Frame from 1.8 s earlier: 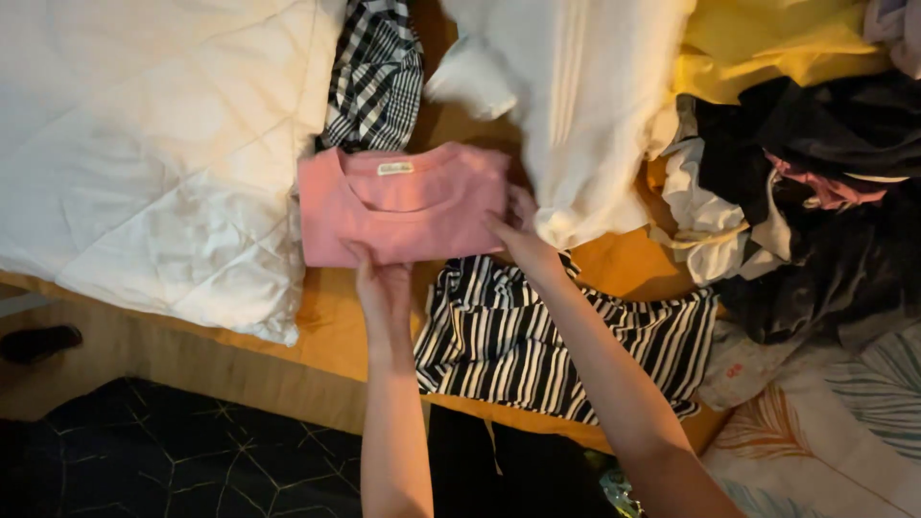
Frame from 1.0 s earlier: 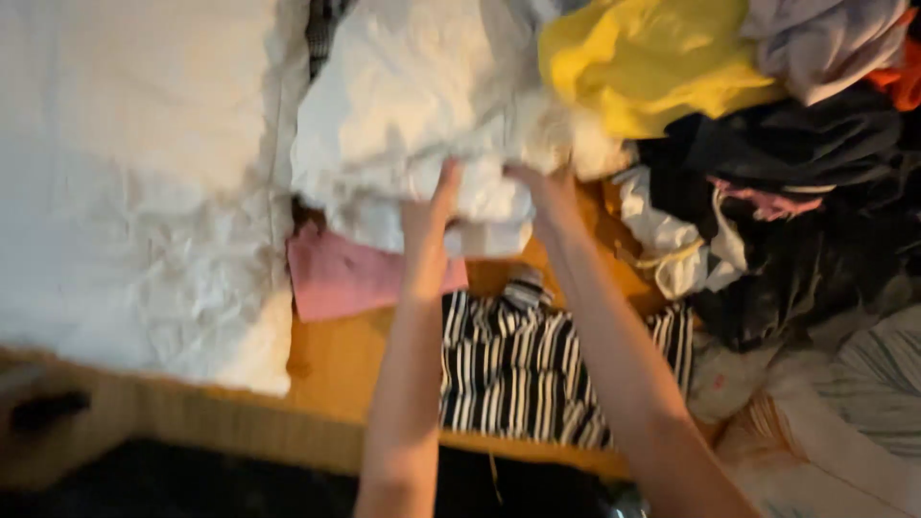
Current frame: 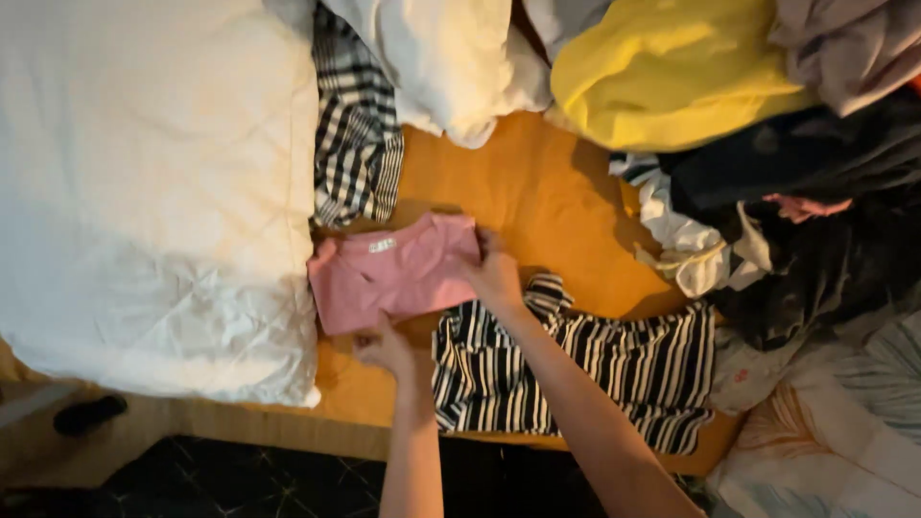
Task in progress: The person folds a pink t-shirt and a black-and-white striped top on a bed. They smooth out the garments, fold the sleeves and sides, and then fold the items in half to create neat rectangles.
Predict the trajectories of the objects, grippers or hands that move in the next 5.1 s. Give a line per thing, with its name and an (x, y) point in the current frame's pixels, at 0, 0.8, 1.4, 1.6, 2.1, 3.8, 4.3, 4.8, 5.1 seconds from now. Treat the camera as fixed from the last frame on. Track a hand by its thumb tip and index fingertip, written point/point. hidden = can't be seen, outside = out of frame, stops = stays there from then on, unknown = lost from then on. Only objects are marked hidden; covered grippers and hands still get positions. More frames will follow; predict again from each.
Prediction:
pink t-shirt: (396, 276) (470, 237) stops
black-and-white striped top: (576, 367) (576, 367) (576, 367) (576, 367) (587, 382) (581, 376) (581, 368) (582, 367) (575, 377)
left hand: (382, 308)/(358, 335) (397, 259)/(382, 259) (466, 347)/(451, 335) (497, 373)/(448, 346) (498, 413)/(474, 407) (572, 441)/(575, 418) (539, 439)/(516, 429) (459, 413)/(439, 418) (462, 426)/(425, 434)
right hand: (453, 256)/(479, 241) (538, 236)/(553, 238) (614, 320)/(619, 305) (668, 389)/(682, 379) (708, 429)/(735, 433) (619, 425)/(613, 414) (686, 428)/(722, 432) (702, 457)/(729, 462) (678, 453)/(723, 460)

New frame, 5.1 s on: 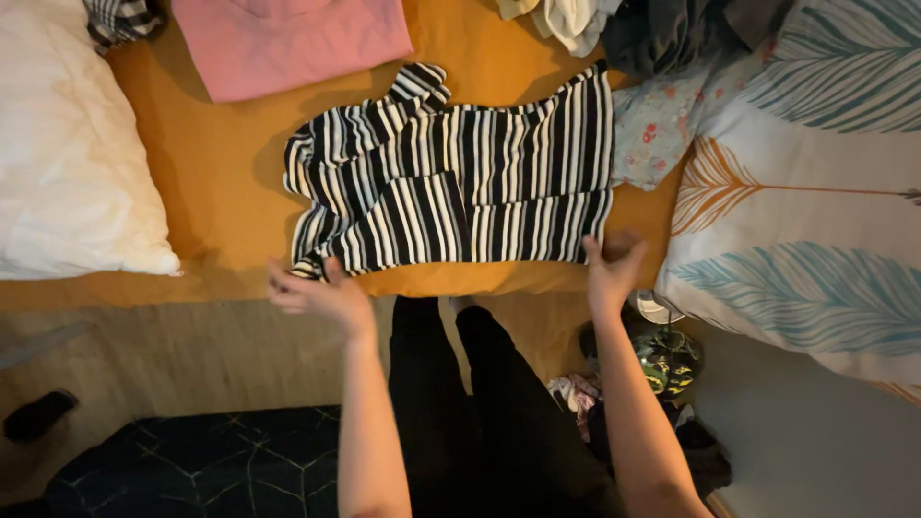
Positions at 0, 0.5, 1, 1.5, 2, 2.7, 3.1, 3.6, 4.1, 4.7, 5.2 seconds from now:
black-and-white striped top: (458, 184) (451, 182) (457, 190) (455, 195) (448, 198) (444, 222) stops
left hand: (338, 250)/(289, 255) (473, 260)/(444, 209) (436, 263)/(453, 233) (428, 146)/(388, 93) (325, 112)/(306, 85) (318, 250)/(329, 246) (308, 191)/(314, 230) (275, 166)/(302, 190) (296, 203)/(280, 206) (333, 225)/(334, 224) (331, 227)/(326, 224)
right hand: (582, 234)/(633, 233) (569, 221)/(614, 219) (589, 229)/(623, 228) (526, 153)/(526, 106) (566, 144)/(568, 130) (489, 220)/(475, 223) (384, 273)/(404, 254) (430, 276)/(419, 256) (431, 256)/(441, 239) (466, 245)/(444, 237) (443, 219)/(449, 212)

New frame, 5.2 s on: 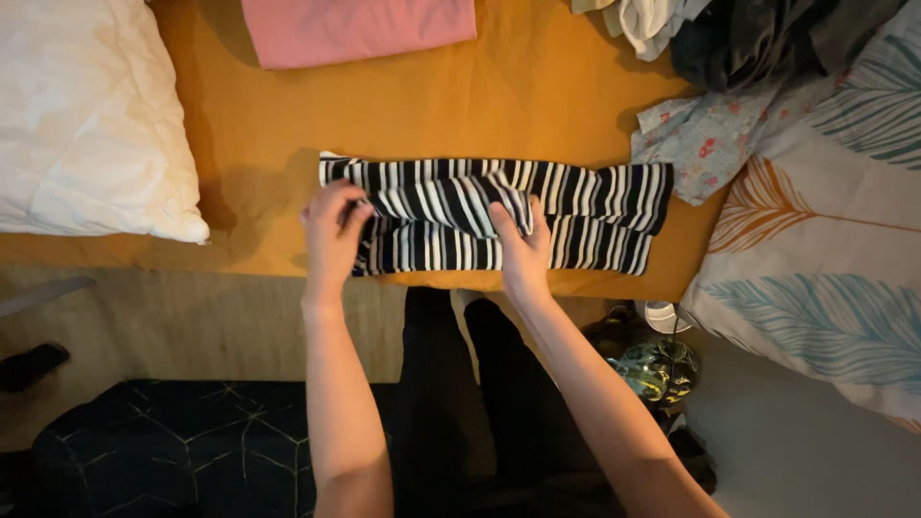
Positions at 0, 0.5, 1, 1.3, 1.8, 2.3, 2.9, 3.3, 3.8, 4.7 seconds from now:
black-and-white striped top: (492, 216) (492, 220) (488, 222) (494, 222) (497, 226) (499, 226) (507, 224) (506, 226) (507, 229) (498, 234)
left hand: (373, 206)/(368, 202) (400, 195)/(380, 190) (385, 178)/(374, 179) (420, 186)/(407, 165) (455, 212)/(436, 179) (472, 187)/(454, 159) (488, 177)/(478, 172) (481, 181)/(469, 171) (500, 219)/(490, 185) (598, 294)/(611, 266)
right hand: (494, 211)/(500, 204) (493, 233)/(510, 199) (492, 233)/(495, 215) (496, 232)/(497, 205) (569, 205)/(585, 167) (658, 207)/(662, 207) (657, 188)/(664, 168) (613, 200)/(649, 176) (591, 214)/(606, 178) (616, 207)/(636, 177)

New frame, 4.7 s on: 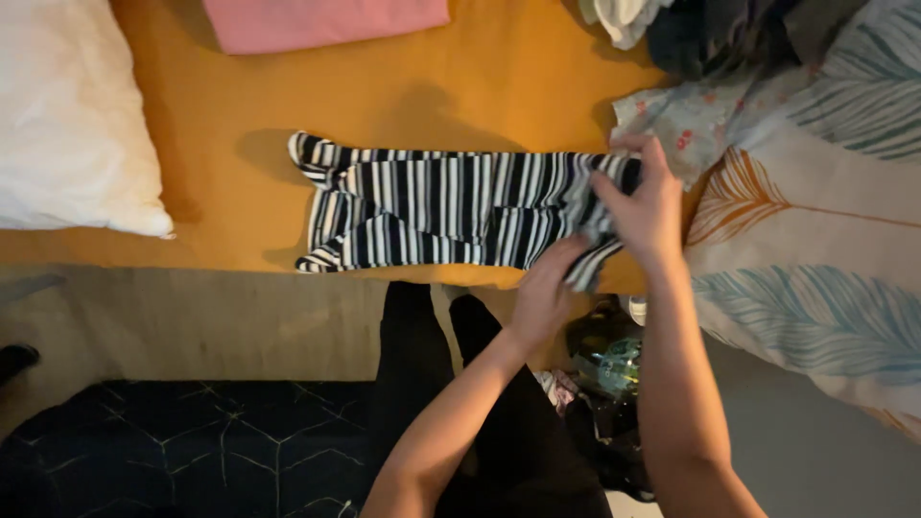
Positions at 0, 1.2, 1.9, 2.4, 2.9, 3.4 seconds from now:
black-and-white striped top: (468, 209) (351, 213) (335, 205) (344, 208) (360, 171) (403, 143)
left hand: (570, 269)/(583, 240) (291, 228)/(271, 218) (264, 156)/(247, 143) (317, 178)/(286, 144) (263, 187)/(342, 181) (372, 189)/(337, 152)
right hand: (588, 179)/(608, 147) (371, 218)/(383, 180) (367, 218)/(372, 177) (379, 205)/(403, 166) (375, 240)/(393, 223) (396, 224)/(410, 199)

